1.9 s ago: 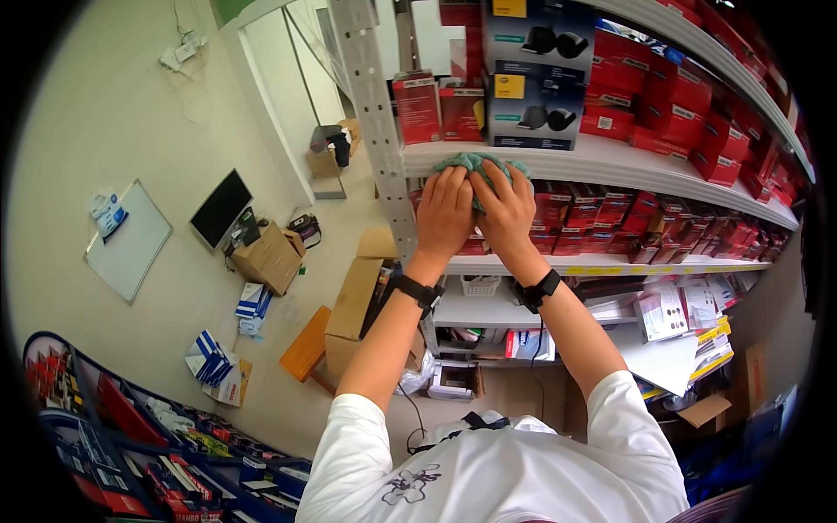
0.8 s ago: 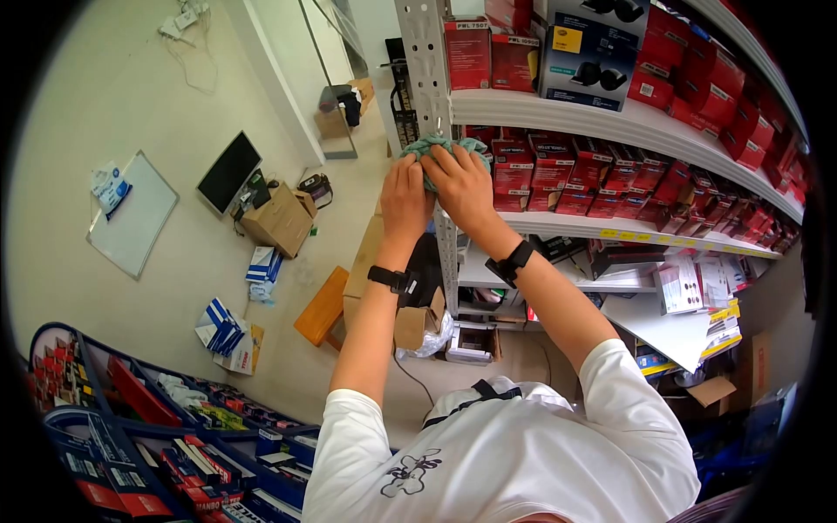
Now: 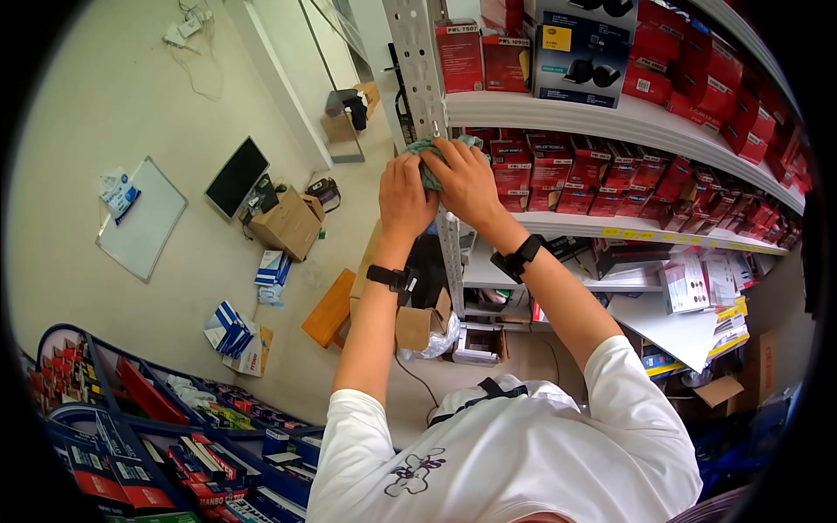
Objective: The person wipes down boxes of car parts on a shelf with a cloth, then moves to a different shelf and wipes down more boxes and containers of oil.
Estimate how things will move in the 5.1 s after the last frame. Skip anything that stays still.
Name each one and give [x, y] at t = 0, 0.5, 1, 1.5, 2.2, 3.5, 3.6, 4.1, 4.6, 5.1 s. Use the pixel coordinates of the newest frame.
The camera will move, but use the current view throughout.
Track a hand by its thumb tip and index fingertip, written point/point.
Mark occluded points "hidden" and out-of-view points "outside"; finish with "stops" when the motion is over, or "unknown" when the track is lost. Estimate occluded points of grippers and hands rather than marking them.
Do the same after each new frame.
teal cleaning cloth: [438, 157] [442, 156] [446, 177] [445, 209] [447, 260] [498, 270] [504, 272] [538, 277] [550, 283] [558, 287]
left hand: [428, 184]/[421, 157] [422, 186]/[428, 132] [431, 207]/[424, 171] [429, 239]/[421, 209] [439, 277]/[431, 257] [484, 285]/[486, 271] [491, 286]/[493, 271] [529, 291]/[531, 276] [540, 294]/[544, 282] [550, 293]/[555, 276]
right hand: [439, 174]/[428, 154] [440, 178]/[430, 148] [437, 196]/[426, 176] [440, 234]/[425, 216] [460, 271]/[451, 250] [506, 284]/[499, 268] [511, 284]/[505, 269] [551, 291]/[544, 275] [562, 295]/[554, 281] [566, 297]/[561, 276]

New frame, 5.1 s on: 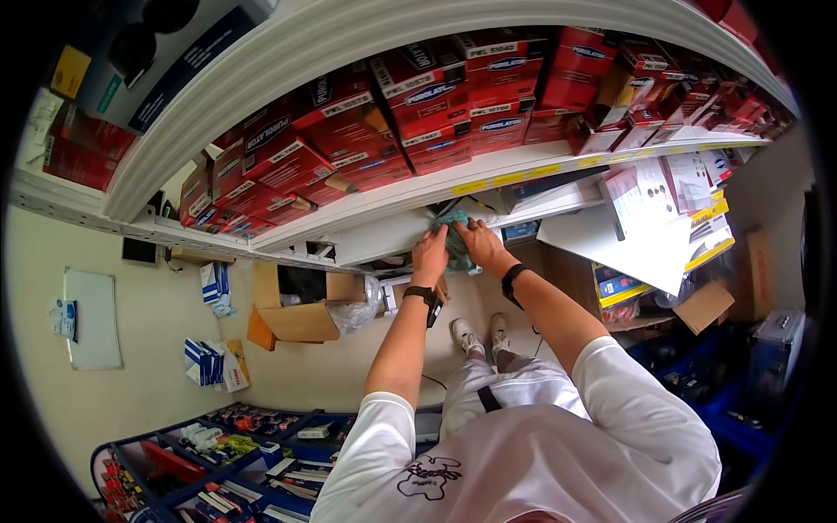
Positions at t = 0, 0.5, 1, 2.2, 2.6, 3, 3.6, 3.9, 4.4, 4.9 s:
teal cleaning cloth: [454, 238] [451, 233] [472, 237] [532, 196] [541, 192] [592, 184] [586, 219] [548, 218] [537, 215] [526, 216]
left hand: [444, 250]/[444, 226] [442, 253]/[440, 235] [466, 251]/[464, 230] [515, 219]/[511, 190] [513, 217]/[513, 187] [518, 218]/[515, 187] [536, 232]/[540, 224] [534, 244]/[537, 238] [529, 251]/[530, 228] [518, 256]/[517, 211]
right hand: [470, 247]/[456, 222] [448, 255]/[443, 220] [477, 244]/[466, 220] [546, 198]/[531, 180] [563, 187]/[551, 178] [603, 202]/[603, 184] [589, 230]/[592, 211] [555, 223]/[568, 207] [535, 221]/[554, 214] [519, 229]/[540, 216]

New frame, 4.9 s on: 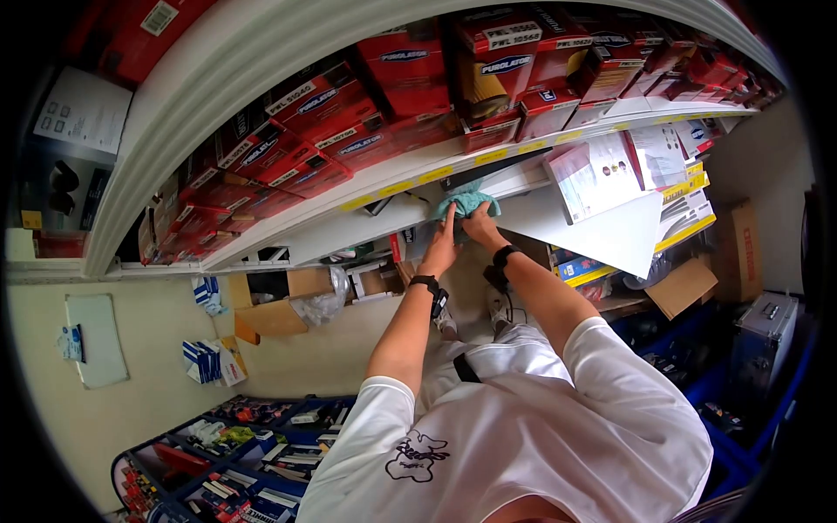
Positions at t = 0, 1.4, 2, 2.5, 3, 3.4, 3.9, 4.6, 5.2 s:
teal cleaning cloth: [466, 204] [355, 245] [341, 256] [441, 254] [549, 270] [590, 288] [609, 313] [627, 386] [652, 433]
left hand: [457, 246]/[451, 202] [349, 279]/[342, 248] [336, 285]/[327, 258] [423, 270]/[428, 243] [525, 274]/[539, 255] [570, 287]/[588, 271] [589, 306]/[616, 296] [601, 364]/[623, 373] [638, 416]/[655, 435]
right hand: [461, 217]/[485, 202] [356, 262]/[381, 241] [342, 271]/[356, 247] [442, 263]/[453, 236] [548, 275]/[561, 251] [589, 292]/[603, 272] [611, 321]/[626, 311] [610, 385]/[635, 394] [636, 422]/[650, 423]

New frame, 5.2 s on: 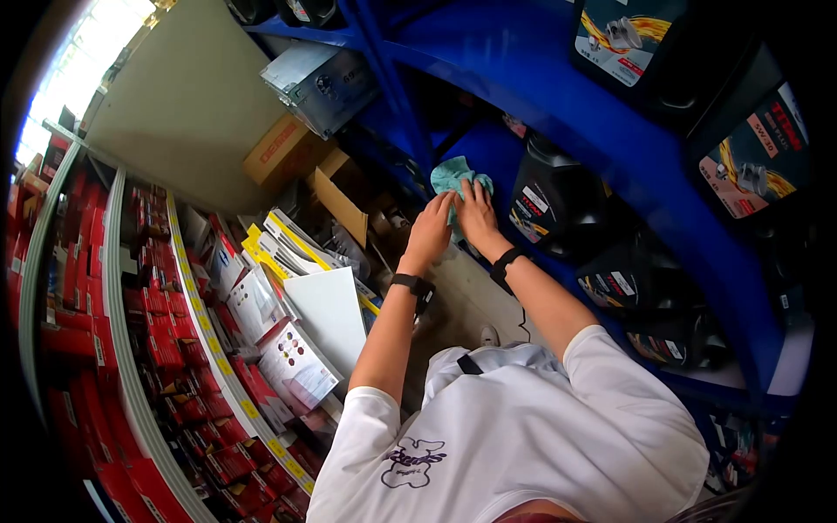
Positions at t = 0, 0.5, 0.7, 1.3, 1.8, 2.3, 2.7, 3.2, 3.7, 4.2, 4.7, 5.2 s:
teal cleaning cloth: [456, 183] [452, 164] [451, 164] [455, 181] [452, 211] [407, 209] [394, 209] [379, 218] [351, 202] [364, 156] [388, 136] [380, 131]
left hand: [448, 225]/[451, 190] [443, 197]/[449, 167] [440, 188]/[447, 164] [453, 212]/[465, 179] [439, 210]/[451, 187] [399, 212]/[392, 198] [393, 213]/[390, 184] [364, 200]/[354, 180] [337, 195]/[326, 191] [361, 174]/[349, 159] [387, 169]/[384, 140] [375, 153]/[374, 132]
right hand: [461, 207]/[452, 188] [460, 189]/[456, 169] [456, 184]/[454, 167] [475, 205]/[473, 185] [466, 219]/[461, 190] [414, 204]/[420, 188] [381, 219]/[391, 177] [367, 196]/[385, 182] [356, 206]/[366, 191] [363, 165]/[365, 139] [394, 149]/[396, 132] [387, 139]/[389, 132]

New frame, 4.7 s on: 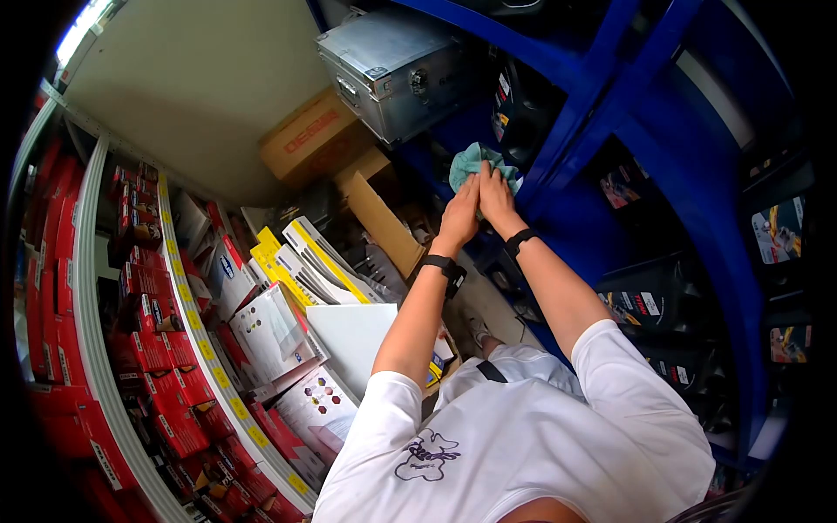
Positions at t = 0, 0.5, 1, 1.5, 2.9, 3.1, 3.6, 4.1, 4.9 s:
teal cleaning cloth: [479, 166] [465, 155] [446, 137] [448, 138] [497, 230] [493, 235] [495, 246] [503, 272] [463, 307]
left hand: [473, 208]/[478, 173] [458, 183]/[462, 156] [440, 158]/[439, 137] [445, 166]/[440, 145] [486, 267]/[483, 251] [484, 271]/[481, 255] [477, 290]/[473, 275] [492, 304]/[485, 281] [446, 351]/[436, 337]
right hand: [479, 183]/[485, 162] [467, 164]/[471, 156] [444, 145]/[445, 134] [446, 154]/[444, 138] [492, 243]/[490, 239] [490, 247]/[487, 243] [490, 254]/[489, 252] [500, 282]/[493, 278] [470, 315]/[453, 312]

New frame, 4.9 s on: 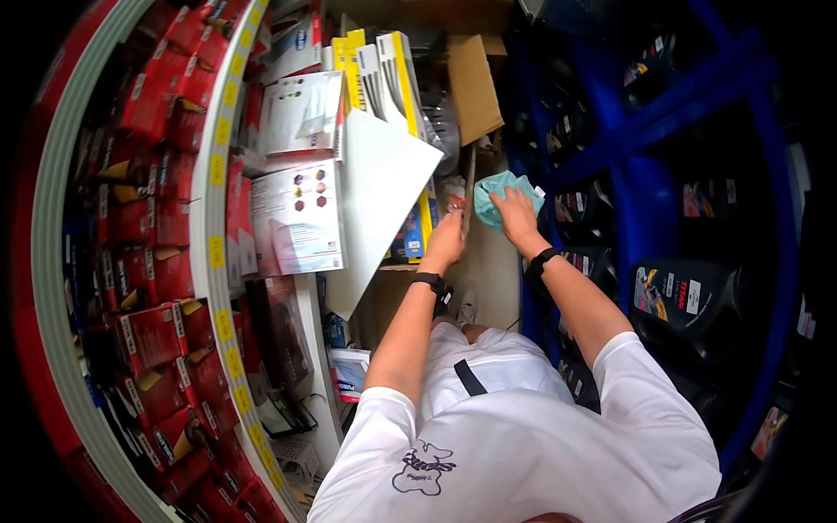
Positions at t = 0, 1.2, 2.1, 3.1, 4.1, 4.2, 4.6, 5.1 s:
teal cleaning cloth: [505, 199] [336, 146] [310, 104] [277, 99] [190, 123] [195, 123] [206, 64] [225, 37]
left hand: [461, 230]/[461, 210] [344, 210]/[312, 195] [334, 156]/[297, 147] [268, 149]/[253, 133] [213, 171]/[184, 154] [212, 171]/[184, 153] [216, 152]/[197, 127] [223, 130]/[191, 106]
right hand: [506, 212]/[493, 197] [360, 155]/[330, 139] [330, 109]/[305, 93] [303, 104]/[272, 87] [207, 119]/[171, 116] [213, 124]/[176, 122] [219, 65]/[190, 53] [234, 48]/[208, 33]

